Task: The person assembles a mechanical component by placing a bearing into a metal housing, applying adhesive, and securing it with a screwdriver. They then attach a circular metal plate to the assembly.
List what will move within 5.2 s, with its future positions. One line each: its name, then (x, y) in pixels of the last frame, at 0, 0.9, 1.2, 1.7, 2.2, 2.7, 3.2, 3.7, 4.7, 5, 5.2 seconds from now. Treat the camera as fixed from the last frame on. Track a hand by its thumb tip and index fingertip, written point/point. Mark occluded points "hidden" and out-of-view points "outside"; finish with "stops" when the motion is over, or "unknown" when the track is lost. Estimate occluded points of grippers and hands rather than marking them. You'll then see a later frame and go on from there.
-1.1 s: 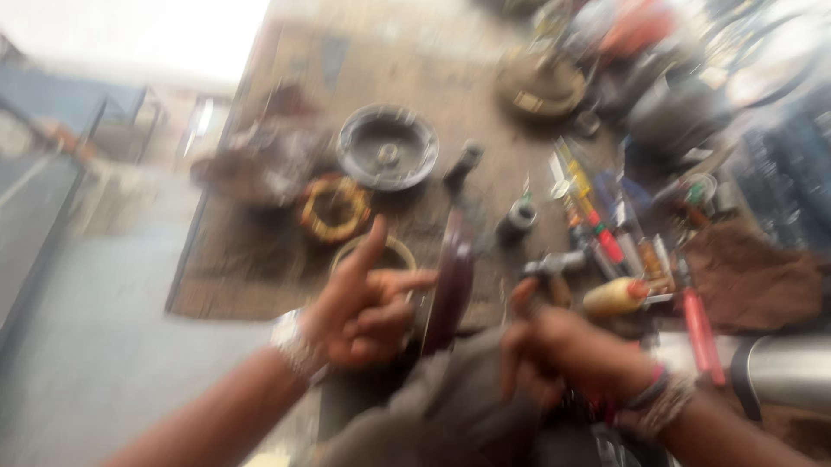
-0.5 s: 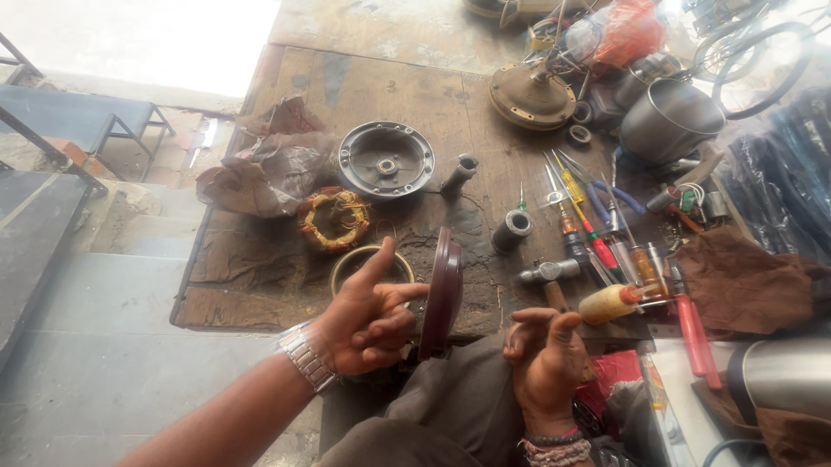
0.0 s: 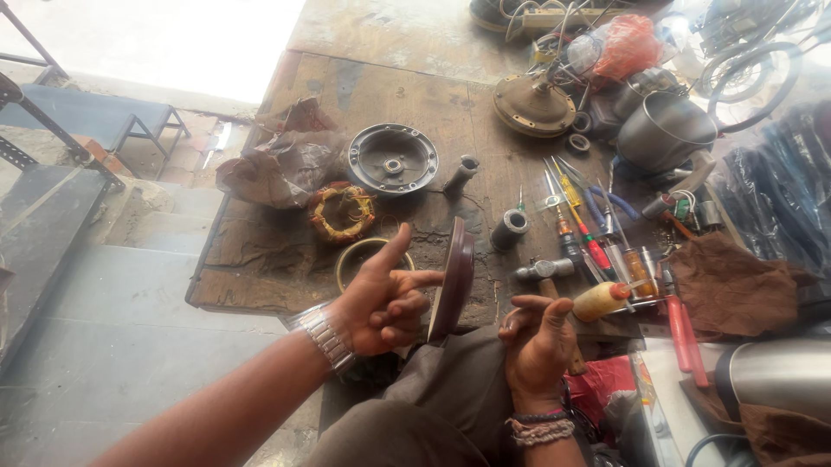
maroon round metal motor cover: (452, 280) (465, 313) (453, 314) (475, 312) (479, 325) (476, 322) (480, 325) (478, 293) (472, 245) (467, 259) (467, 259)
left hand: (397, 223)/(460, 280) (403, 234)/(467, 290) (387, 249)/(456, 300) (419, 254)/(477, 305) (424, 267)/(484, 313) (431, 280)/(485, 313) (429, 283)/(487, 315) (441, 275)/(479, 297) (436, 251)/(422, 233) (444, 245)/(426, 224) (454, 253)/(432, 235)
right hand: (572, 303)/(519, 302) (550, 432)/(544, 412) (506, 421)/(519, 380) (477, 385)/(506, 335) (462, 396)/(506, 339) (454, 391)/(500, 331) (455, 390)/(498, 331) (471, 347)/(499, 321) (491, 351)/(487, 354) (640, 233)/(632, 226) (721, 112)/(720, 113)

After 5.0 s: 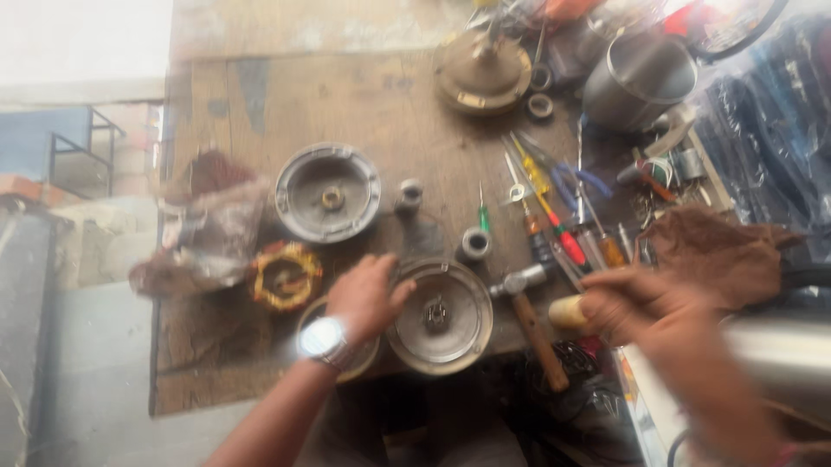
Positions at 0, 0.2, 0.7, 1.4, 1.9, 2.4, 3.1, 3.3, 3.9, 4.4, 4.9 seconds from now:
small green grease jar: hidden hidden hidden hidden hidden outside (429, 214) (407, 237) (413, 257) (428, 257) (400, 220)
round green jar lid: hidden hidden hidden hidden hidden hidden (436, 201) (442, 210) (495, 211) stops
left hand: (410, 285)/(393, 260) (421, 289)/(399, 266) (399, 254)/(380, 255) (389, 248)/(358, 271) (383, 248)/(353, 266) (390, 205)/(361, 218) (423, 241)/(425, 197) (404, 256)/(407, 217) (399, 277)/(407, 240) (410, 273)/(425, 234) (398, 243)/(386, 205)
right hand: (589, 302)/(583, 287) (670, 188)/(670, 182) outside (667, 48)/(676, 36) unknown

